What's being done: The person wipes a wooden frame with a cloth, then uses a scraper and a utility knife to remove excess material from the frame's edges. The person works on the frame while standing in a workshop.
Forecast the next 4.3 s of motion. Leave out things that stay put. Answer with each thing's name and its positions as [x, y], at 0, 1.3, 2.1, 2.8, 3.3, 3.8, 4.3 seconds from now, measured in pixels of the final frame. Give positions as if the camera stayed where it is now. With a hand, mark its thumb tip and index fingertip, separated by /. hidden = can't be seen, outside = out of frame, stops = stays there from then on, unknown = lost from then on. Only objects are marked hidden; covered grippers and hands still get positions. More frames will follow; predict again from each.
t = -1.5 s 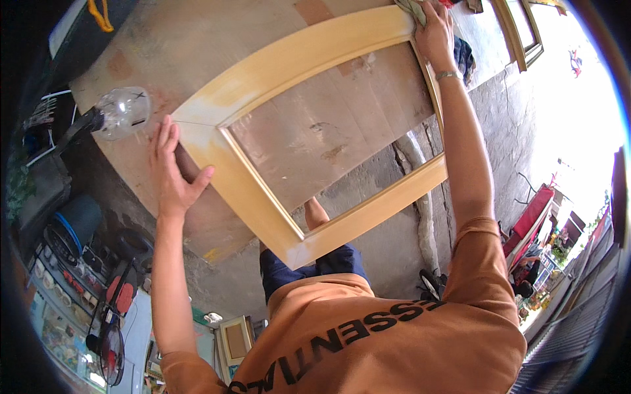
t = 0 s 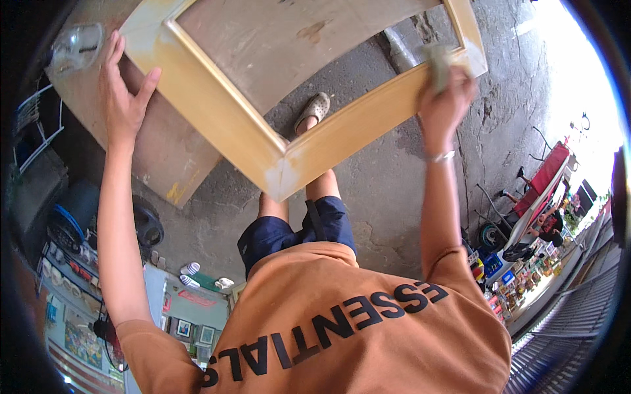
light wooden frame with whitish corners: [301, 64] [340, 53] [310, 41] [312, 74] [277, 101] stops
pale green cloth: [437, 67] [227, 44] [179, 66] [169, 42] [267, 191] [315, 183] [342, 172]
left hand: [156, 66]/[124, 37] [136, 62]/[127, 40] [128, 67]/[117, 34] [118, 71]/[118, 34] [140, 62]/[121, 34] [286, 171]/[286, 136] [277, 174]/[273, 147]
right hand: [422, 87]/[428, 64] [170, 63]/[159, 34] [197, 95]/[165, 64] [131, 64]/[136, 45] [264, 210]/[249, 188] [313, 200]/[311, 178] [339, 188]/[343, 163]

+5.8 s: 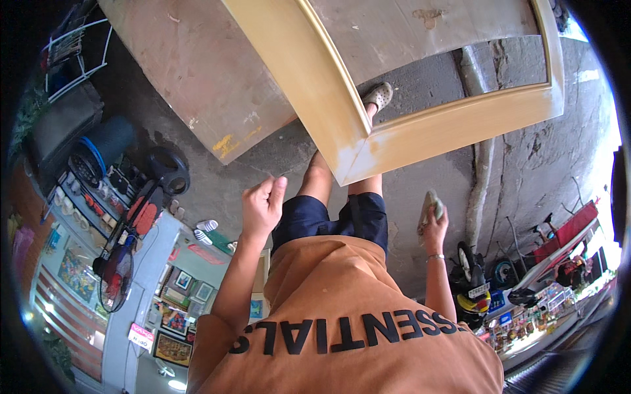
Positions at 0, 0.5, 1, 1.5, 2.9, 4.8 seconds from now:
light wooden frame with whitish corners: [414, 64] [414, 64] [414, 64] [414, 64] [408, 5] [438, 41]
pale green cloth: [430, 210] [438, 263] [492, 226] [565, 147] hidden hidden
left hand: [286, 179]/[275, 194] [254, 183]/[256, 192] [236, 167]/[255, 178] [598, 240]/[596, 187] outside [403, 128]/[330, 118]
right hand: [432, 207]/[433, 203] [431, 250]/[444, 244] [489, 217]/[488, 217] [597, 238]/[608, 220] [489, 132]/[466, 118] unknown

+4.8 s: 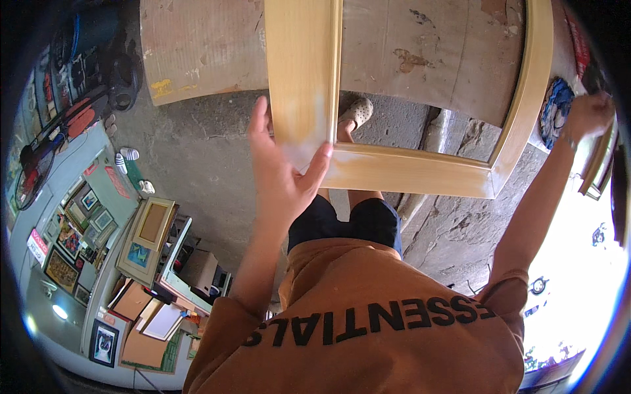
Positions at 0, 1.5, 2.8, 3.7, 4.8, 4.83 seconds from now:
light wooden frame with whitish corners: [414, 89] [438, 36] [407, 90] [401, 93] stops
small folded gray sandpaper: [595, 101] [595, 101] [384, 155] [355, 151] [349, 156] [348, 156]
left hand: [325, 144]/[263, 102] [323, 158]/[330, 141] outside stops

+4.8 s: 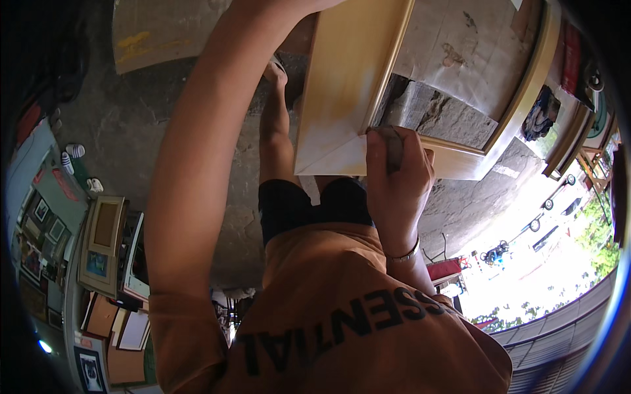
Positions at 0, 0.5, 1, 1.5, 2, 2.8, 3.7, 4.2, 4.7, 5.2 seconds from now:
small folded gray sandpaper: [390, 147] [389, 142] [455, 140] [451, 145] [398, 136] [378, 120] [373, 127] [370, 126] [366, 126] [365, 128]
left hand: outside outside [356, 133]/[376, 105] [351, 139]/[375, 109] outside outside outside outside stops
right hand: [372, 133]/[385, 131] [370, 130]/[384, 129] [455, 134]/[462, 120] [434, 145]/[442, 141] [394, 138]/[396, 127] [374, 122]/[385, 118] [371, 133]/[378, 127] [372, 131]/[377, 124] [372, 131]/[374, 124] [369, 131]/[371, 125]

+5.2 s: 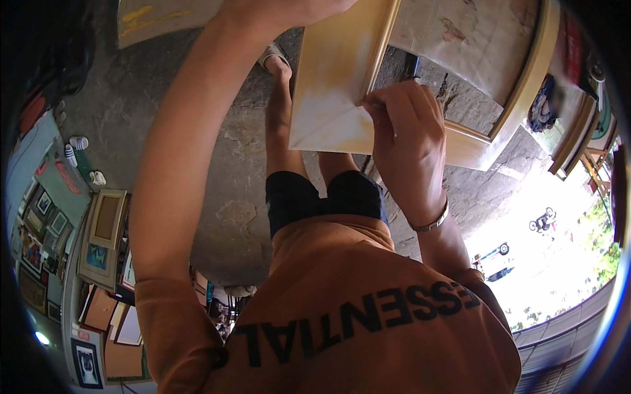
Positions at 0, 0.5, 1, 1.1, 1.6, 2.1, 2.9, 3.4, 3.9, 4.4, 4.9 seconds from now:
light wooden frame with whitish corners: [434, 69] [433, 71] [432, 75] [429, 74] [450, 45] [439, 58] [439, 58] [448, 36] [450, 33] [424, 59] [408, 69]
small folded gray sandpaper: [369, 101] [438, 74] [488, 128] [488, 130] [518, 141] [550, 113] hidden hidden hidden hidden hidden
left hand: outside outside [349, 147]/[356, 105] [354, 137]/[358, 99] [355, 122]/[366, 98] [288, 47]/[272, 53] outside unknown
right hand: [374, 105]/[375, 98] [419, 64]/[428, 58] [490, 119]/[493, 108] [495, 126]/[498, 114] [526, 139]/[531, 133] [540, 106]/[550, 119] [572, 62]/[575, 63] unknown

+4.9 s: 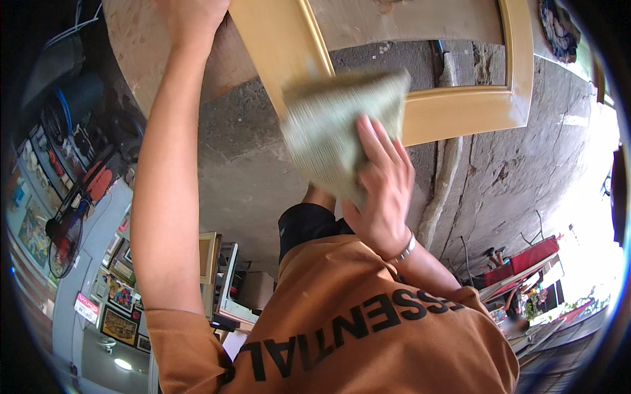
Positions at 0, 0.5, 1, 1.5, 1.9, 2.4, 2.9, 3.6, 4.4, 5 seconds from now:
light wooden frame with whitish corners: [394, 54] [383, 53] outside outside outside stops
pale green cloth: [340, 128] [489, 96] [523, 89] [449, 231] [499, 212] [577, 231] [608, 200] hidden hidden hidden
left hand: outside outside outside [343, 151]/[315, 133] [489, 125]/[483, 93] [585, 155]/[573, 158] [610, 189]/[605, 193] unknown
right hand: [343, 183]/[354, 152] [456, 131]/[477, 96] [504, 118]/[522, 102] [447, 232]/[450, 229] [505, 216]/[504, 211] [584, 243]/[584, 226] [611, 200]/[613, 200] unknown

